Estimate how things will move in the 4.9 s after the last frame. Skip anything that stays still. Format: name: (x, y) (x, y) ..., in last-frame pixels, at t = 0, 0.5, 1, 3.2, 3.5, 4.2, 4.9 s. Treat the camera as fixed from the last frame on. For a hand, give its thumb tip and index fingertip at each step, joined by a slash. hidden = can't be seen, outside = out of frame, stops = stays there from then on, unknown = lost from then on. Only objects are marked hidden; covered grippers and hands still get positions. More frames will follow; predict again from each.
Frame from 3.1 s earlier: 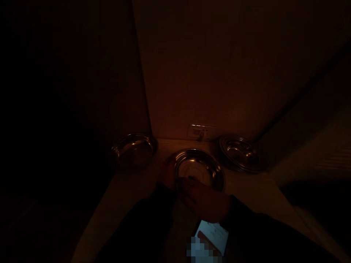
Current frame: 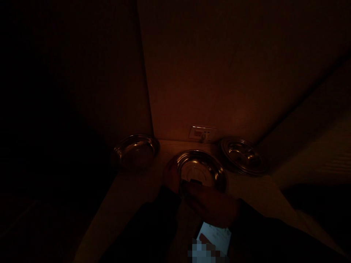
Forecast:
right hand: (186, 198)/(179, 192) (196, 205)/(184, 198) (196, 207)/(186, 199) (191, 198)/(184, 187) (207, 193)/(193, 181) (197, 200)/(191, 199) (192, 201)/(183, 194)

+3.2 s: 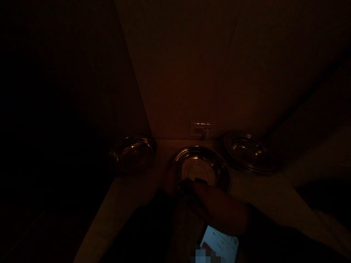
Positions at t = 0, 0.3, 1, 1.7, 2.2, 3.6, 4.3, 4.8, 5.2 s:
dark green cloth: (192, 187) (198, 191) (194, 194) (191, 192) (196, 197) (194, 194) (186, 186) (187, 187) (196, 191)
right hand: (190, 204)/(184, 190) (209, 198)/(192, 183) (197, 207)/(191, 204) (192, 207)/(182, 198) (200, 213)/(187, 194) (193, 208)/(180, 192) (183, 202)/(178, 194) (185, 198)/(179, 192) (195, 204)/(189, 202)

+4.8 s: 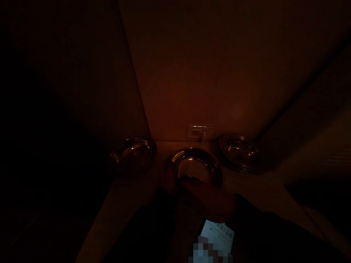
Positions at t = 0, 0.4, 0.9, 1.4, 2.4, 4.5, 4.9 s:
dark green cloth: (185, 185) (194, 189) (199, 189) (196, 191) (197, 192) (193, 186) (186, 183)
right hand: (184, 195)/(178, 191) (194, 201)/(188, 199) (202, 203)/(194, 200) (201, 211)/(185, 196) (206, 211)/(189, 197) (198, 206)/(187, 197) (183, 202)/(174, 191)

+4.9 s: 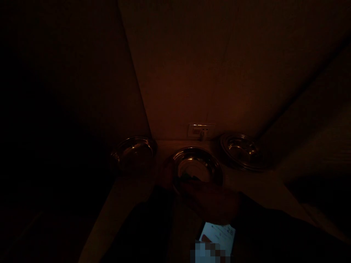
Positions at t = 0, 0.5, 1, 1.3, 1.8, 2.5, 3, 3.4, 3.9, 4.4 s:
dark green cloth: (188, 182) (195, 187) (185, 181) (188, 184) (184, 180) (187, 183) (198, 189) (191, 185) (197, 187) (186, 183)
right hand: (185, 201)/(176, 190) (198, 208)/(186, 194) (181, 192)/(176, 179) (189, 200)/(180, 187) (178, 195)/(173, 184) (183, 202)/(176, 189) (204, 210)/(192, 197) (187, 196)/(183, 185) (200, 205)/(189, 194) (182, 203)/(176, 189)

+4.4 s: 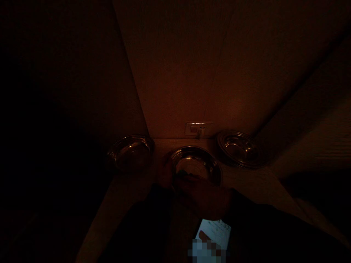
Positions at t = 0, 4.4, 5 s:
dark green cloth: (183, 180) (195, 173) (187, 172)
right hand: (179, 200)/(173, 187) (198, 166)/(192, 154) unknown

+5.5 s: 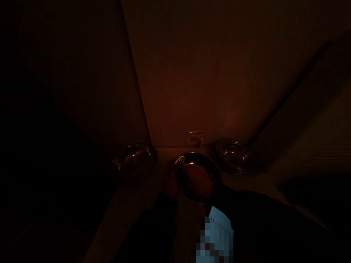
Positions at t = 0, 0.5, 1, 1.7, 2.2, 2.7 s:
round steel plate: (197, 176) (197, 174) (191, 171) stops
dark green cloth: (184, 180) (204, 177) (194, 191) (201, 240) outside hidden
left hand: (173, 165)/(177, 160) (172, 165)/(175, 160) (168, 163)/(170, 159) (177, 227)/(173, 207) outside unknown
right hand: (185, 177)/(176, 171) (205, 165)/(197, 165) (196, 190)/(184, 191) (222, 239)/(217, 227) outside outside

